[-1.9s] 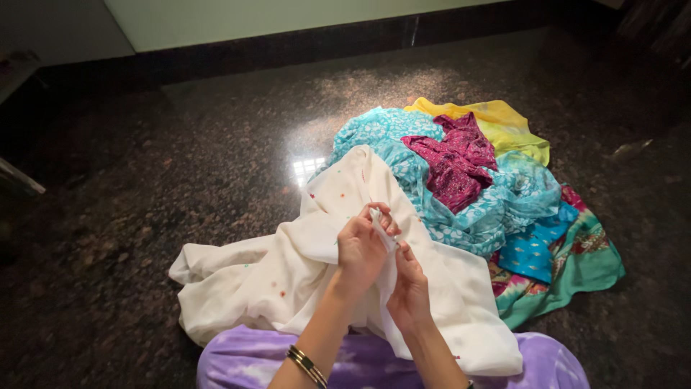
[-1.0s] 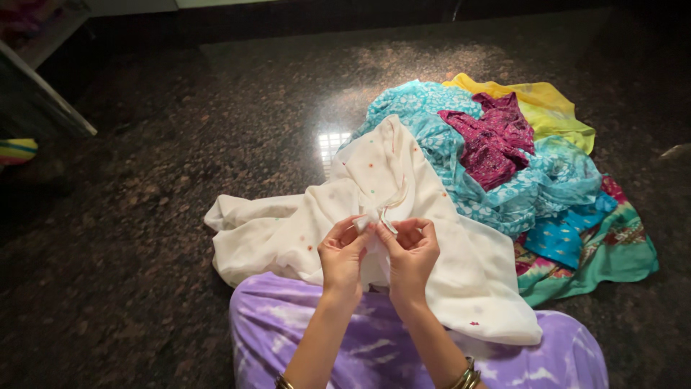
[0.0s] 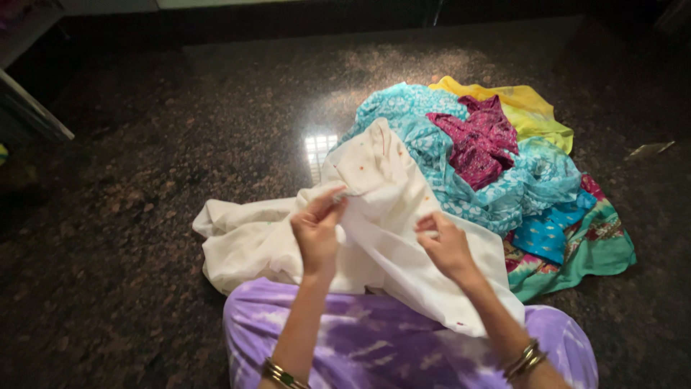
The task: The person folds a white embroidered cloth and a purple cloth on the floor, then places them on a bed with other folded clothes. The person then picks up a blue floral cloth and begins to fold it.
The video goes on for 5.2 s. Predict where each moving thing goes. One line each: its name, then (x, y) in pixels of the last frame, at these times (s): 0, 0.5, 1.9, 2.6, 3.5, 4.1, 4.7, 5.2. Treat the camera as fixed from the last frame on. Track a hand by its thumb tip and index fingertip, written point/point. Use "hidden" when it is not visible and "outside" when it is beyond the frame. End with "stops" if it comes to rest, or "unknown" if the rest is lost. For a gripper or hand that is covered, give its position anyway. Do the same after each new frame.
white embroidered cloth: (367, 232) (366, 230) (308, 231) (365, 235) (366, 224) (358, 228) (348, 239) (352, 241)
left hand: (344, 202)/(343, 186) (334, 235)/(346, 220) (36, 319)/(26, 321) (322, 162)/(326, 147) (230, 121)/(226, 107) (286, 141)/(287, 127) (275, 140)/(277, 126) (265, 146)/(267, 136)
right hand: (425, 225)/(422, 206) (284, 261)/(280, 254) (372, 170)/(375, 169) (515, 246)/(524, 236) (516, 208)/(511, 196) (385, 256)/(387, 245) (390, 241)/(385, 230) (407, 224)/(398, 218)

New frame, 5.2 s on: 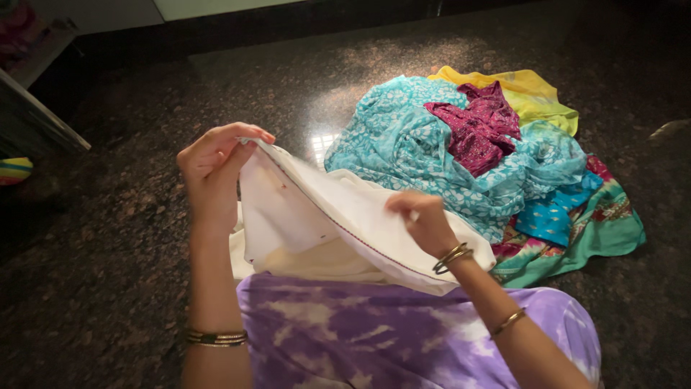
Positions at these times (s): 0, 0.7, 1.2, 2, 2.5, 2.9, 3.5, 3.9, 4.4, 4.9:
white embroidered cloth: (345, 227) (350, 208) (347, 207) stops
left hand: (256, 141)/(258, 131) (229, 141)/(228, 130) (226, 142)/(223, 131) (215, 138)/(213, 123) (213, 132)/(211, 121) (206, 143)/(202, 130) stops
right hand: (399, 210)/(390, 204) (345, 255)/(352, 234) (347, 250)/(352, 232) (346, 241)/(349, 231) (349, 241)/(350, 232) (360, 230)/(361, 223) (351, 244)/(358, 232) (356, 232)/(358, 227) (372, 208)/(374, 208) (345, 252)/(346, 237)

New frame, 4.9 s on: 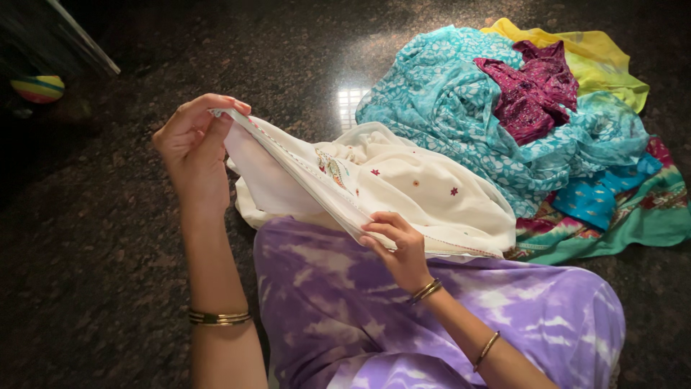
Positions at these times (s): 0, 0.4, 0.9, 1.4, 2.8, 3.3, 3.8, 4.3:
left hand: (234, 113)/(229, 100) (235, 114)/(230, 101) (235, 115)/(229, 100) (231, 116)/(226, 101) (225, 121)/(220, 107) (227, 123)/(225, 108) (229, 122)/(227, 109) (220, 126)/(215, 111)

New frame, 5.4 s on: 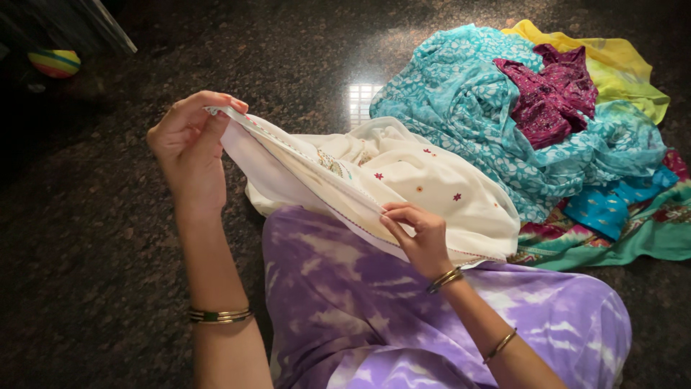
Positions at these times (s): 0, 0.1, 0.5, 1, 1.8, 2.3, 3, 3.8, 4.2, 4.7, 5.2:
white embroidered cloth: (373, 189) (372, 191) (372, 190) (371, 190) (366, 195) (368, 192) (371, 205) (371, 209) (369, 189) (359, 193) (357, 190)
left hand: (230, 112)/(226, 98) (232, 113)/(228, 97) (228, 112)/(226, 95) (224, 109)/(219, 94) (220, 107)/(218, 94) (220, 114)/(218, 100) (237, 143)/(246, 136) (304, 145)/(313, 151) (241, 144)/(250, 143) (291, 170)/(294, 173) (297, 160)/(306, 163)
right hand: (384, 220)/(385, 216) (386, 218)/(390, 218) (368, 237)/(364, 227) (355, 240)/(358, 228) (380, 224)/(373, 219) (410, 203)/(414, 202) (408, 209)/(404, 209) (456, 219)/(453, 211) (509, 166)/(502, 138) (425, 253)/(423, 235) (410, 261)/(413, 240)

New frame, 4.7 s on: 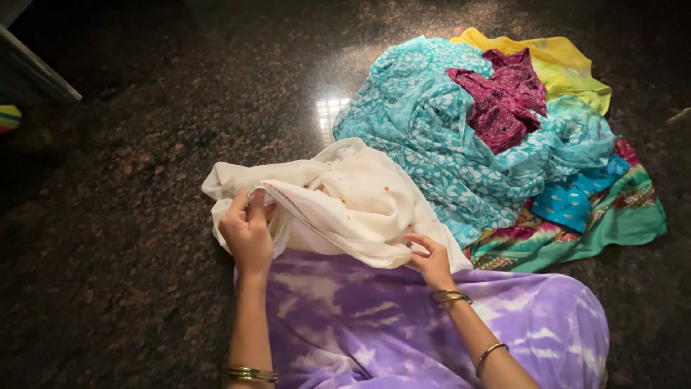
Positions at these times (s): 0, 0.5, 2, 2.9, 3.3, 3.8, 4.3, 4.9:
white embroidered cloth: (335, 205) (332, 203) (338, 202) (338, 206) (378, 185) outside outside outside
left hand: (261, 191)/(265, 193) (266, 181)/(275, 183) (264, 201)/(271, 198) (231, 203)/(238, 208) (265, 108)/(264, 123) unknown
right hand: (408, 257)/(404, 238) (393, 266)/(394, 245) (446, 221)/(451, 217) (450, 236)/(456, 231) (570, 118)/(578, 114) unknown

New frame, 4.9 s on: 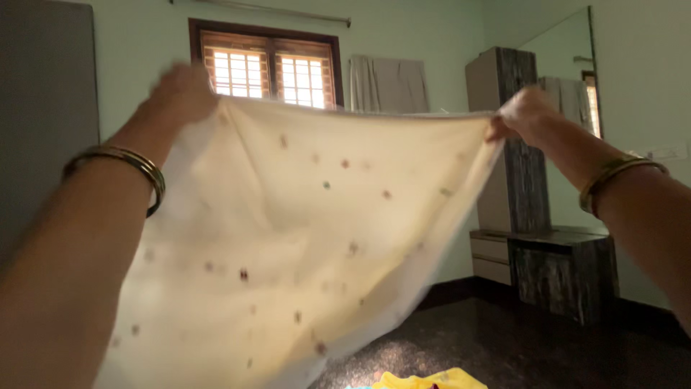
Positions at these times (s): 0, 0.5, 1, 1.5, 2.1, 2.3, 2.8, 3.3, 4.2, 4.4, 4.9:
white embroidered cloth: (302, 232) (341, 203) (363, 214) (393, 328) outside outside outside outside outside outside outside
left hand: (218, 88)/(201, 77) (208, 40)/(190, 55) (229, 63)/(222, 60) (263, 243)/(246, 246) (284, 378)/outside outside outside outside outside outside outside
right hand: (501, 99)/(511, 96) (558, 20)/(555, 28) (564, 54)/(557, 63) (594, 201)/(585, 202) outside outside outside outside outside outside outside

